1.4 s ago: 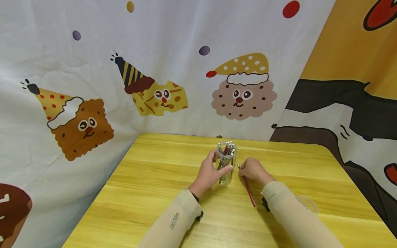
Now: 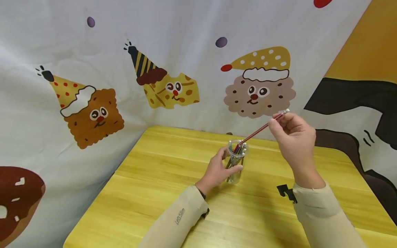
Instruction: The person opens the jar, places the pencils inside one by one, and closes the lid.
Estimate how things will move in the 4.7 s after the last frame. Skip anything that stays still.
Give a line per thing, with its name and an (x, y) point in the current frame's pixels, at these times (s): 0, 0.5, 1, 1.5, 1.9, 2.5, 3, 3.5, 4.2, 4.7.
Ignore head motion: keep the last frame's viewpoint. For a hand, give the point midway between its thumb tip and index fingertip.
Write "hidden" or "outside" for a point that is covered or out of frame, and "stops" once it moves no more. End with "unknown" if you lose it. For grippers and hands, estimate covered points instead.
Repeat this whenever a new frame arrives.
red pencil: (261, 129) (242, 147) (237, 157) hidden hidden hidden hidden hidden hidden hidden
right hand: (274, 121) (248, 132) (242, 143) (250, 141) (259, 141) (268, 146) (275, 148) (283, 151) (288, 153) (293, 172)

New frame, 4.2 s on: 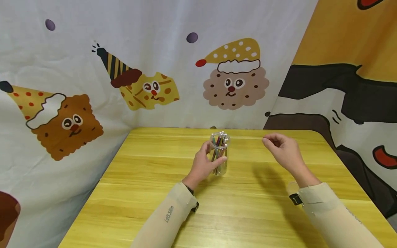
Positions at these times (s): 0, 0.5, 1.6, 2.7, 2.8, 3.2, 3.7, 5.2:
clear plastic pencil jar: (218, 156) (219, 156) (220, 156) (234, 157) (234, 155) (235, 157) (235, 158) (230, 158)
clear round plastic lid: (296, 189) (296, 189) (292, 182) (259, 148) (253, 146) (250, 148) (252, 150) (254, 151)
left hand: (222, 149) (222, 149) (222, 150) (238, 154) stops
right hand: (265, 140) (272, 157) (286, 181) (253, 147) (249, 147) (246, 149) (248, 152) (249, 152)

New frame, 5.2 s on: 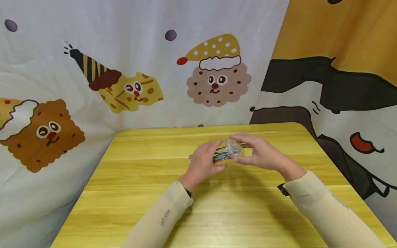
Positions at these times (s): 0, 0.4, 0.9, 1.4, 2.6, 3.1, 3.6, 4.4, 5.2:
clear plastic pencil jar: (216, 155) (217, 156) (218, 159) (218, 161) (218, 175) (219, 162) stops
left hand: (226, 153) (225, 154) (226, 159) (225, 158) (232, 161) (226, 158) (228, 157) (231, 159) (232, 158)

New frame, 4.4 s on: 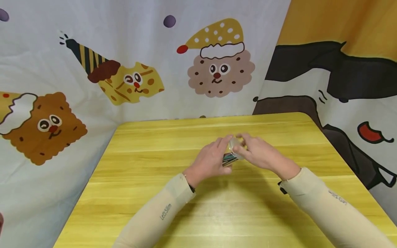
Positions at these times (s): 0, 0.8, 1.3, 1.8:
clear round plastic lid: (236, 148) (235, 143) (235, 143) (234, 140)

